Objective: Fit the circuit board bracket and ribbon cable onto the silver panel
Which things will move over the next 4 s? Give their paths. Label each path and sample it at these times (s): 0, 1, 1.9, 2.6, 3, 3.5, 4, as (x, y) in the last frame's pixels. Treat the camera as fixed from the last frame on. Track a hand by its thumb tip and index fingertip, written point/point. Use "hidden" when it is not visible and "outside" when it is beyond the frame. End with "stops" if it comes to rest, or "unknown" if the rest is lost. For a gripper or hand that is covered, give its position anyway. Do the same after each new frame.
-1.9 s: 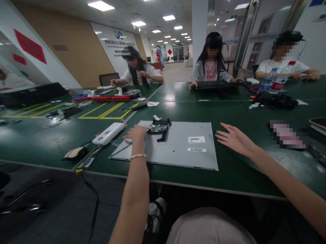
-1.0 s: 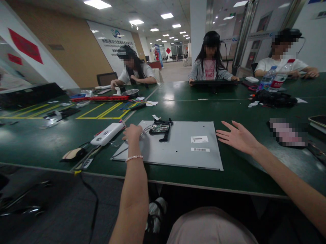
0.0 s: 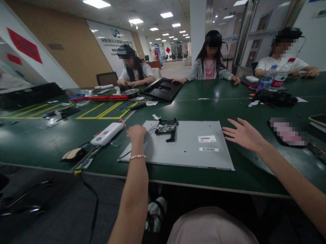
silver metal panel: (180, 142) (187, 142) (195, 141) (203, 142) (207, 142) stops
black circuit board bracket with cable: (167, 128) (172, 128) (179, 127) (186, 128) (190, 128) stops
left hand: (142, 128)/(137, 129) (147, 125)/(142, 130) (152, 129)/(151, 130) (159, 127)/(158, 129) (164, 127)/(160, 129) (166, 128)/(162, 131) (166, 128)/(163, 132)
right hand: (237, 119)/(229, 119) (237, 120)/(232, 119) (237, 122)/(235, 119) (233, 131)/(234, 124) (235, 134)/(235, 127) stops

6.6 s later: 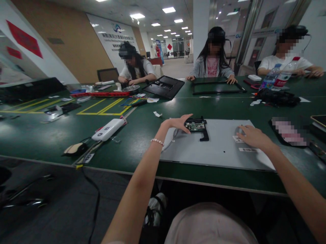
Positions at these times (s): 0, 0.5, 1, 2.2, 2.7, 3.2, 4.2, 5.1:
black circuit board bracket with cable: (196, 126) (197, 125) (206, 131) (208, 133) (209, 133) (205, 133) stops
left hand: (188, 135)/(193, 113) (189, 134)/(192, 112) (199, 142)/(203, 117) (196, 142)/(201, 120) (195, 141)/(200, 120) (192, 142)/(197, 121) (184, 124)/(184, 112) (153, 118)/(155, 117)

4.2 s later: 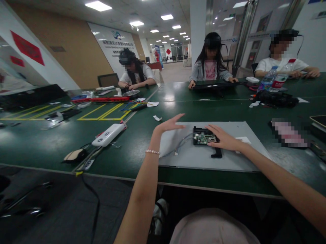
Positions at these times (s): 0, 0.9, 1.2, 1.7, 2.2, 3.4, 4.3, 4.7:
short white tape strip: (157, 119) hidden hidden hidden hidden (164, 119) (165, 124) (181, 124)
left hand: (184, 128)/(184, 116) (154, 122)/(155, 121) (150, 121)/(151, 118) (154, 125)/(152, 125) (152, 124)/(153, 125) (163, 118)/(165, 119) (165, 125)/(166, 125) (171, 116)/(172, 117)

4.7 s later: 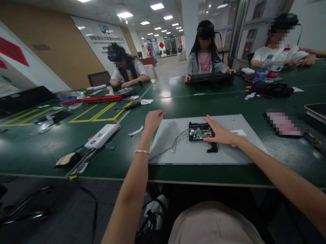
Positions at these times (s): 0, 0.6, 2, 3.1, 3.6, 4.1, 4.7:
short white tape strip: (174, 121) (204, 120) (202, 123) stops
long white tape strip: (136, 131) (136, 131) hidden (155, 124) (177, 143) hidden hidden
left hand: (164, 114)/(165, 115) (201, 122)/(203, 122) (139, 123)/(136, 120) (150, 123)/(151, 121) (172, 137)/(174, 137) (174, 145)/(179, 141) (178, 149)/(179, 141)
right hand: (205, 140)/(203, 118) (206, 140)/(205, 115) (209, 128)/(206, 115) (206, 129)/(201, 115) (190, 158)/(180, 145) (187, 165)/(181, 151) (188, 173)/(180, 154)

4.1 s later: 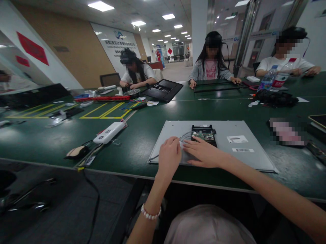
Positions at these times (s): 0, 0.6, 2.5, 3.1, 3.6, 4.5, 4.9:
silver metal panel: (208, 143) (208, 143) (208, 141) (207, 142) (195, 141) (179, 140) (173, 139)
black circuit board bracket with cable: (204, 136) (204, 136) (204, 135) (203, 136) (194, 135) (173, 134) (169, 135)
short white tape strip: (205, 126) (205, 126) (206, 125) (205, 125) (196, 125) (179, 125) (175, 125)
long white tape strip: hidden hidden (180, 142) (179, 142) (169, 138) (152, 142) (143, 139)
left hand: (177, 144)/(182, 141) (181, 148)/(182, 141) (164, 123)/(162, 125) (165, 128)/(164, 128) (192, 121)/(189, 119) (199, 133)/(194, 127) (203, 138)/(201, 132)
right hand: (188, 163)/(183, 150) (188, 171)/(182, 153) (251, 128)/(255, 134) (248, 130)/(253, 135) (235, 129)/(237, 132) (220, 132)/(219, 132) (214, 137)/(212, 135)

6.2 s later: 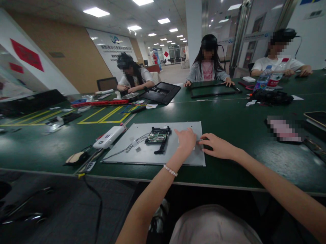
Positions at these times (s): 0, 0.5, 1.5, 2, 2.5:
short white tape strip: (165, 127) (162, 127) (164, 126) (162, 119) hidden
left hand: (194, 134)/(190, 131) (188, 132)/(186, 131) (162, 128)/(164, 128) (159, 120)/(160, 118) (136, 129)/(134, 127)
right hand: (203, 151)/(197, 146) (198, 165)/(191, 148) unknown

